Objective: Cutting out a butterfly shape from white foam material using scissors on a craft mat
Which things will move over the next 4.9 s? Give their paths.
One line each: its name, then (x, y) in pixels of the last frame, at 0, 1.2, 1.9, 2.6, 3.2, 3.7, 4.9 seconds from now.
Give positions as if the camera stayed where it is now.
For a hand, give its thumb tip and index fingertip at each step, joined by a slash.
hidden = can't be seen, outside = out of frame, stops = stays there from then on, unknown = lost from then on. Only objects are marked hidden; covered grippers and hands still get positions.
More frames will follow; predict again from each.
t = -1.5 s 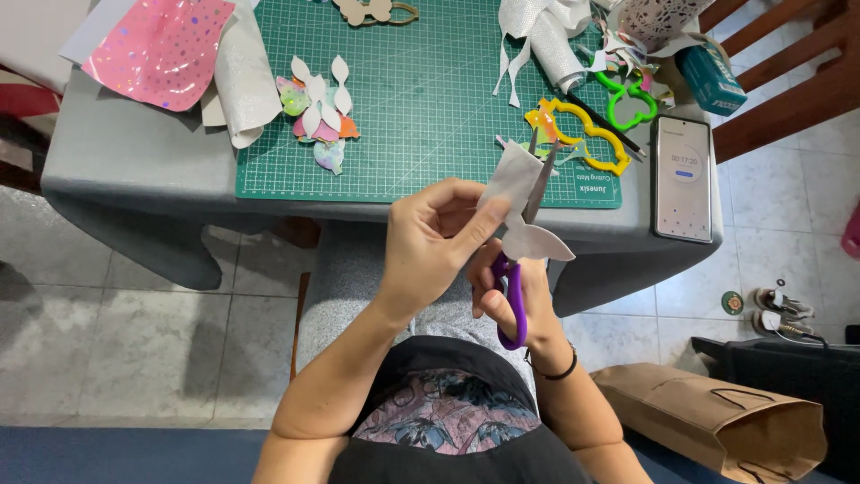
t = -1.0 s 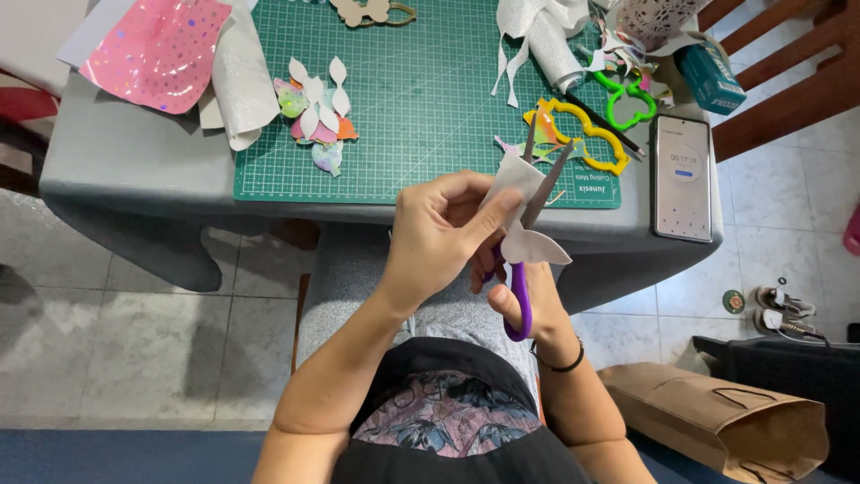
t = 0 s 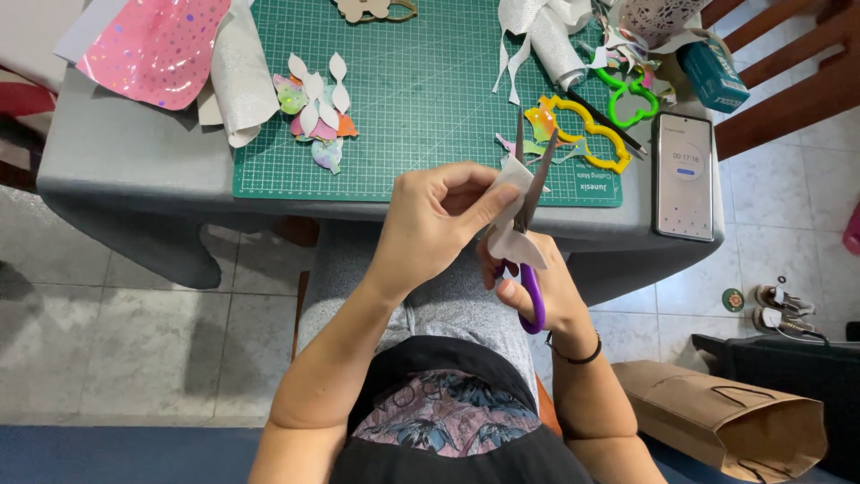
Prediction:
purple-handled scissors: (523, 235) (529, 198) (521, 204) (511, 208) (515, 225) (520, 231) (535, 234)
butterfly cutout, white with an orange side: (509, 218) (491, 165) (493, 131) (466, 148) (469, 175) (469, 178) (478, 173)
left hand: (519, 190)/(519, 191) (509, 146)/(509, 144) (495, 130)/(487, 134) (503, 175)/(491, 164) (511, 192)/(499, 213) (515, 193)/(502, 232) (514, 197)/(454, 219)
right hand: (486, 292)/(488, 279) (503, 224)/(522, 235) (494, 240)/(491, 233) (478, 247)/(476, 238) (474, 283)/(468, 247) (481, 290)/(480, 264) (518, 299)/(528, 278)

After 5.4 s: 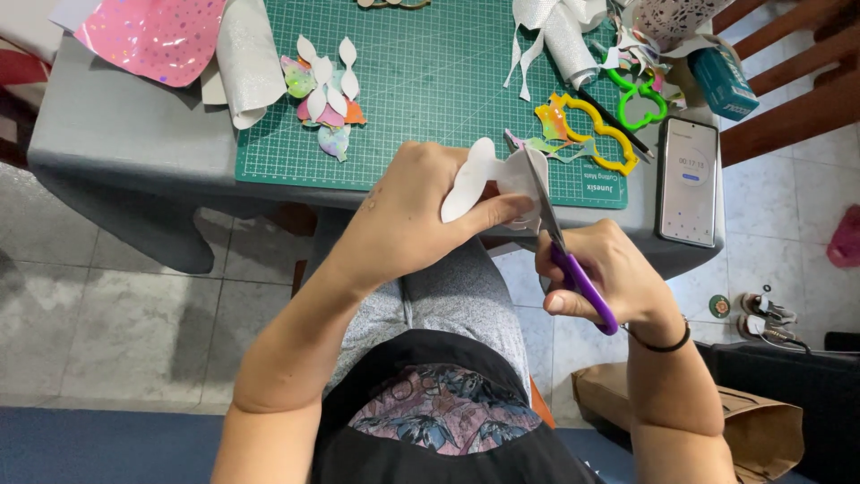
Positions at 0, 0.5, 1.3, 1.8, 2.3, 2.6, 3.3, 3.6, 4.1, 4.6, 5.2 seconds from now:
purple-handled scissors: (556, 239) (566, 241) (520, 235) (521, 236) (535, 238) (545, 238) (553, 237) (519, 220) (506, 218) (515, 214) (541, 194)
butterfly cutout, white with an orange side: (494, 173) (496, 175) (495, 187) (487, 187) (490, 189) (486, 190) (491, 179) (493, 187) (486, 187) (487, 181) (510, 146)
left hand: (530, 205)/(463, 217) (531, 213)/(464, 223) (527, 200)/(498, 219) (515, 197)/(498, 208) (519, 203)/(469, 228) (518, 205)/(457, 229) (524, 185)/(505, 202) (521, 184)/(515, 195) (516, 181)/(512, 189) (513, 173)/(507, 181) (547, 149)/(535, 158)
right hand: (543, 309)/(558, 283) (553, 309)/(578, 283) (488, 295)/(477, 222) (498, 295)/(498, 271) (514, 301)/(528, 283) (527, 306)/(543, 284) (533, 297)/(559, 279) (486, 286)/(477, 243) (467, 264)/(463, 215) (484, 262)/(486, 251) (519, 226)/(531, 235)

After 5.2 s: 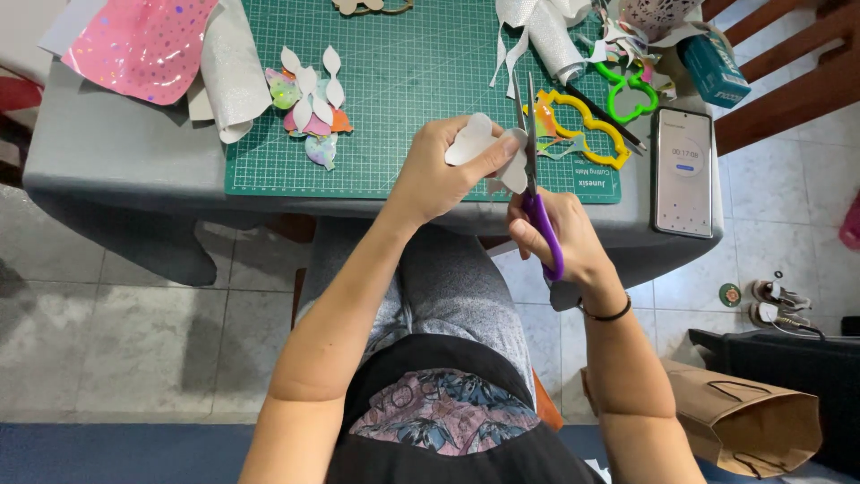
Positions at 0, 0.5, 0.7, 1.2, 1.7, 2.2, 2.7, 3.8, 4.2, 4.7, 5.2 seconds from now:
purple-handled scissors: (532, 191) (545, 182) (549, 180) (554, 179) (588, 146) (612, 151) (615, 162) stops
butterfly cutout, white with an orange side: (489, 145) (491, 137) (489, 136) (490, 136) (474, 131) (369, 247) (362, 269) (400, 195) (391, 151) (359, 81) (351, 78)
bunch of colorful scraps: (546, 132) (546, 132) (546, 132) (546, 132) (546, 132) (546, 132) (546, 132) (629, 14) hidden hidden hidden
left hand: (526, 147)/(515, 156) (520, 141)/(508, 148) (519, 139)/(509, 145) (520, 142)/(508, 147) (495, 130)/(489, 141) (372, 250)/(375, 235) (356, 270)/(360, 267) (394, 195)/(402, 187) (382, 157)/(391, 143) (317, 189)/(316, 175) (305, 170)/(270, 123)
right hand: (505, 225)/(519, 233) (523, 221)/(543, 230) (529, 220)/(549, 229) (538, 220)/(555, 230) (553, 193)/(577, 193) (628, 193)/(626, 141) (496, 180)/(550, 90) (631, 17)/outside (414, 203)/(411, 136) (394, 83)/(373, 72) (369, 120)/(363, 79)

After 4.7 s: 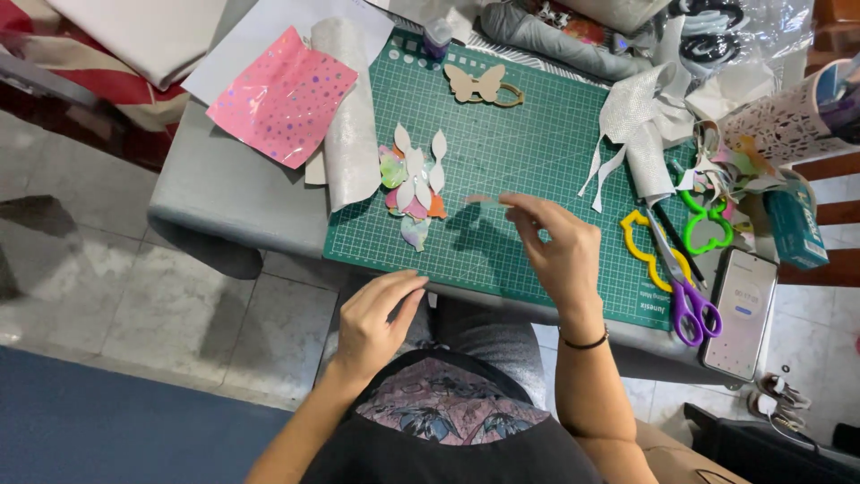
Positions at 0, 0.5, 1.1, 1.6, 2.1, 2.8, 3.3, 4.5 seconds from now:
butterfly cutout, white with an orange side: (484, 200) (472, 187) (457, 259) (419, 163) (410, 93) (406, 87) hidden (414, 91)
pink dotted sheet with white back: (284, 98) (284, 98) (284, 98) (284, 98) (284, 98) (278, 92) (383, 129) (504, 240)
wooden butterfly template: (474, 83) (474, 83) (474, 83) (474, 83) (474, 83) (474, 83) (477, 85) (517, 219)
pile of colorful and white cutouts: (414, 183) (414, 183) (414, 183) (415, 178) (406, 100) (397, 98) hidden (401, 104)
left hand: (423, 288)/(427, 279) (411, 262)/(396, 222) (440, 257)/(407, 197) (409, 270)/(402, 238) (328, 233)/(326, 218) (279, 147)/(281, 108) (301, 145)/(305, 115) (511, 292)/(520, 269)
right hand: (514, 209)/(500, 199) (479, 228)/(483, 192) (489, 280)/(466, 274) (393, 259)/(388, 191) (390, 152)/(372, 116) (406, 131)/(401, 96) (480, 87)/(505, 61) (541, 210)/(544, 201)

